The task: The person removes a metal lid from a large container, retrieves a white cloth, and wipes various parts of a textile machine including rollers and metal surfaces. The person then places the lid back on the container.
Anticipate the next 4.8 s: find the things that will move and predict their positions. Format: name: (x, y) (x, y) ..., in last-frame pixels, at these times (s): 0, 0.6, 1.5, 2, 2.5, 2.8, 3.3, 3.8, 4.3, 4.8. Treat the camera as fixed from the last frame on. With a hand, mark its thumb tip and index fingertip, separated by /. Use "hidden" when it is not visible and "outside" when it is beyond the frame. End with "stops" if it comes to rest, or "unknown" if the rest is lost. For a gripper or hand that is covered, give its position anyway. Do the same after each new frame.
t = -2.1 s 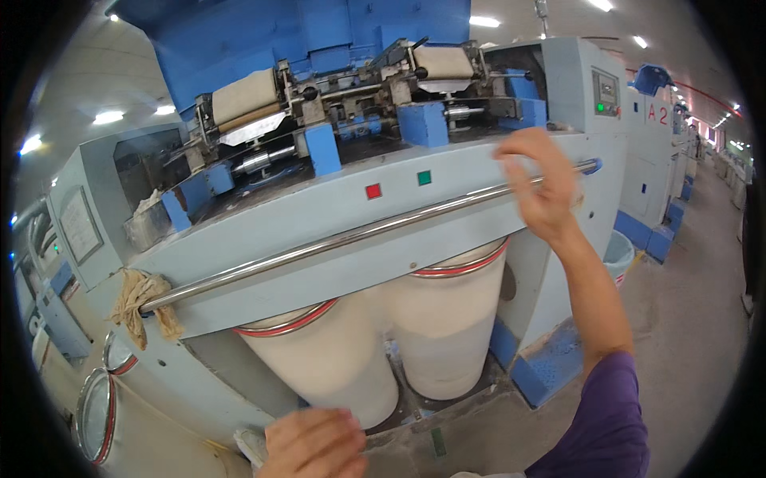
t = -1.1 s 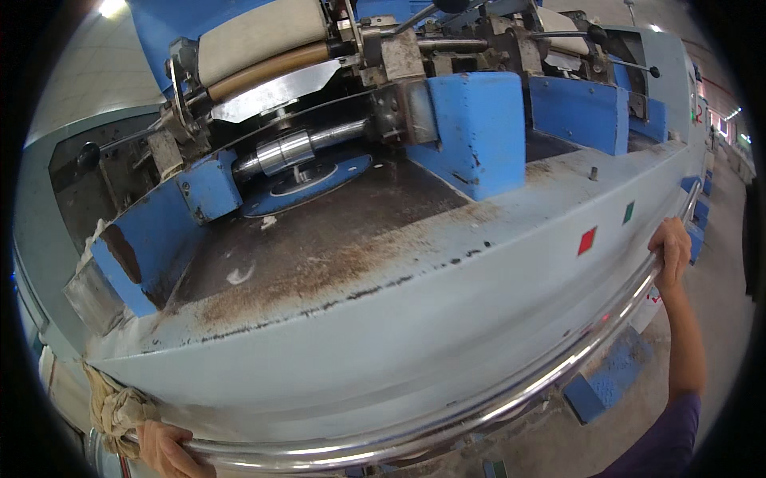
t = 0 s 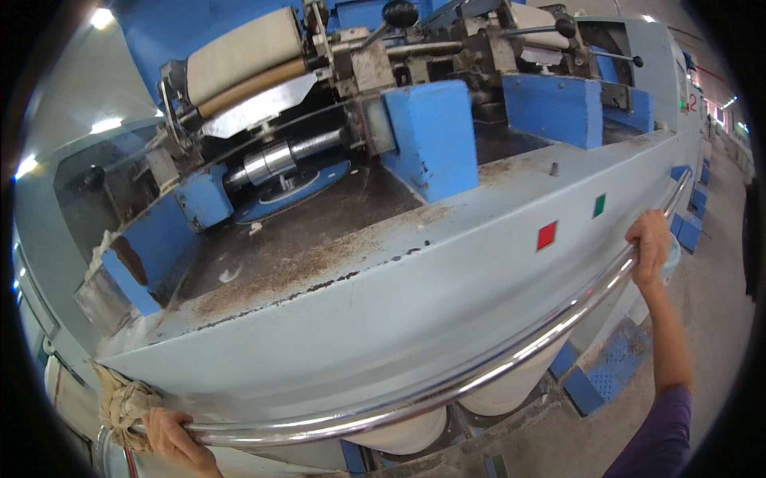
left hand: (160, 417)/(183, 427) (177, 418)/(190, 423) outside unknown

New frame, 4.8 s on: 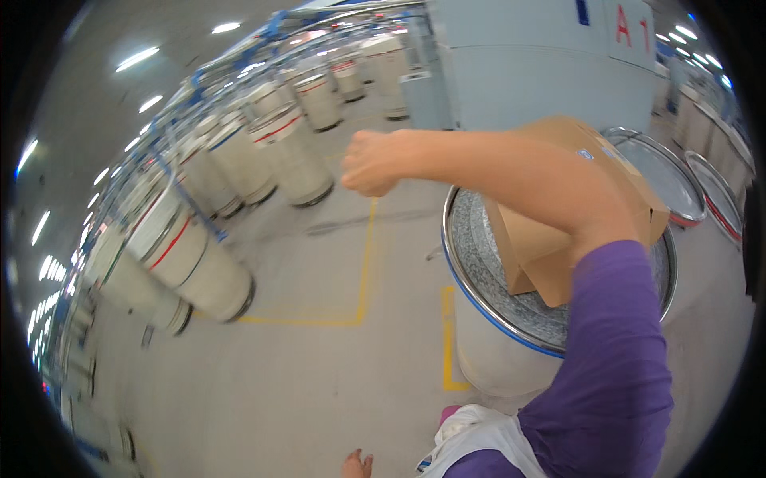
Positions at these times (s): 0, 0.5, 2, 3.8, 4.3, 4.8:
long green tool: hidden hidden hidden (423, 70) (405, 96) (395, 111)
left hand: (373, 457)/(360, 450) (319, 350)/(316, 351) (404, 109)/(405, 110) (412, 71)/(414, 72) (397, 98)/(399, 103) (394, 116)/(398, 116)
right hand: (371, 181)/(376, 175) (368, 169)/(369, 169) (462, 60)/(458, 55) (466, 68)/(464, 61) unknown

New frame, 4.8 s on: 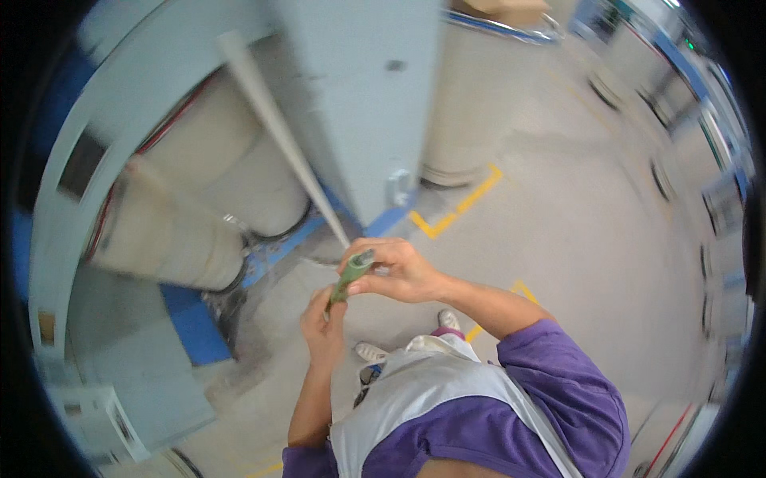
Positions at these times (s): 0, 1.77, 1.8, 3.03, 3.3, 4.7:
long green tool: (349, 276) (545, 231) (542, 236) (341, 476) outside (128, 449)
left hand: (342, 302)/(337, 287) (558, 233)/(554, 238) (556, 237)/(552, 243) (333, 471)/(341, 469) outside (124, 445)/(126, 444)
right hand: (355, 294)/(344, 273) (560, 216)/(555, 220) (553, 220)/(549, 223) (348, 466)/(345, 469) outside/(284, 476) (64, 360)/(62, 352)

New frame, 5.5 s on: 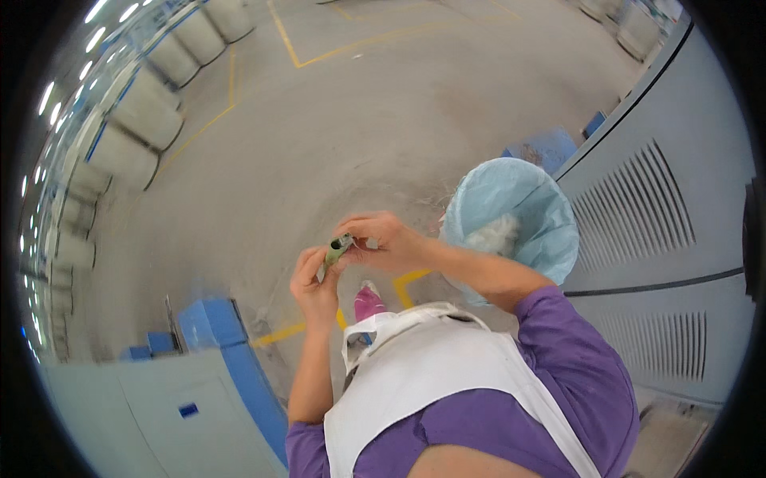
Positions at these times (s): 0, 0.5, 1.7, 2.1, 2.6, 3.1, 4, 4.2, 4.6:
long green tool: (336, 250) (405, 60) (603, 35) (664, 45) (686, 66) (695, 82) (691, 71) (687, 66) (685, 56)
left hand: (345, 263)/(336, 248) (394, 75)/(399, 63) outside outside unknown
right hand: (352, 265)/(340, 246) (417, 60)/(416, 51) (605, 27)/(606, 34) (664, 29)/(668, 35) (688, 50)/(692, 58) (701, 66)/(705, 76) (697, 60)/(699, 67) (692, 60)/(692, 64) (685, 56)/(691, 58)

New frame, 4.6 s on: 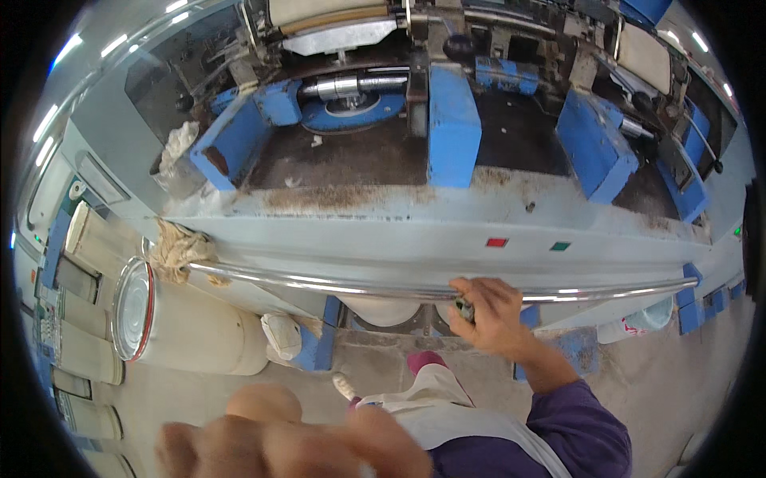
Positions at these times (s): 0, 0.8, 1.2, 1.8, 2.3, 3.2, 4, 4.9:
long green tool: (464, 310) (476, 196) (271, 145) (270, 156) stops
cream cloth roller cover: (326, 7) (326, 7) (326, 7) outside outside outside outside outside
shiny metal guide plate: (340, 38) (340, 38) (340, 38) (340, 38) (340, 38) (340, 38) (352, 45) (326, 138)
right hand: (451, 309)/(460, 282) (562, 178)/(540, 183) (275, 201)/(260, 170) (359, 23)/outside outside outside (390, 31)/(392, 32) (339, 156)/(370, 158)

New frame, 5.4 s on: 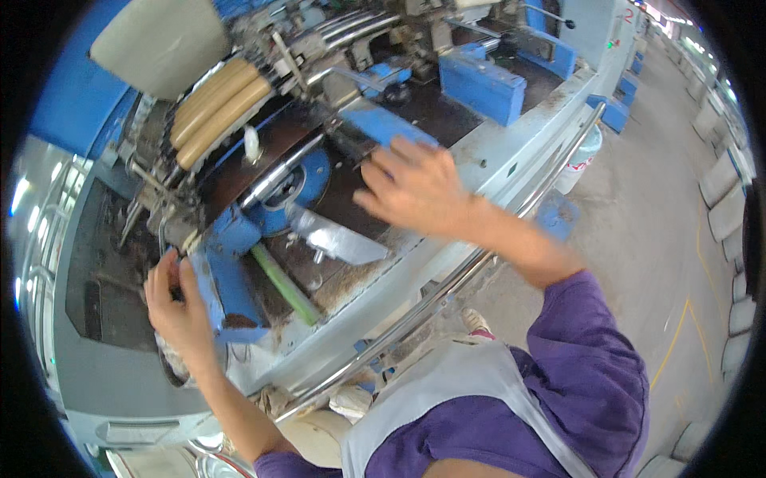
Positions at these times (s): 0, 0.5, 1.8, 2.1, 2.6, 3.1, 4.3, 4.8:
shiny metal guide plate: (336, 237) (327, 251) (304, 274) stops
hinged steel roller: (276, 176) (276, 176) (272, 183) (283, 205) (287, 201) (287, 201) (287, 201) hidden
dark metal latch arm: (349, 141) (348, 142) (322, 110) (325, 123) (338, 133) (351, 144) stops
small metal funnel: (254, 155) (254, 155) (254, 155) (254, 155) (254, 145) (255, 154) (261, 107) (271, 178)
white cotton strand: (251, 140) (251, 140) (251, 140) (251, 140) (252, 133) hidden (328, 183) (324, 253)
left hand: (183, 263)/(170, 255) (360, 284)/(347, 241) (333, 156)/(326, 153) (363, 202)/(359, 197) (360, 301)/(350, 262) (345, 303)/(334, 266) (328, 206)/(348, 211) (275, 174)/(269, 162)
right hand: (370, 197)/(386, 184) (358, 158)/(359, 149) (338, 120)/(336, 109) (341, 145)/(340, 140) (260, 165)/(253, 158) (264, 147)/(262, 144) (243, 75)/(248, 92) (261, 145)/(269, 159)

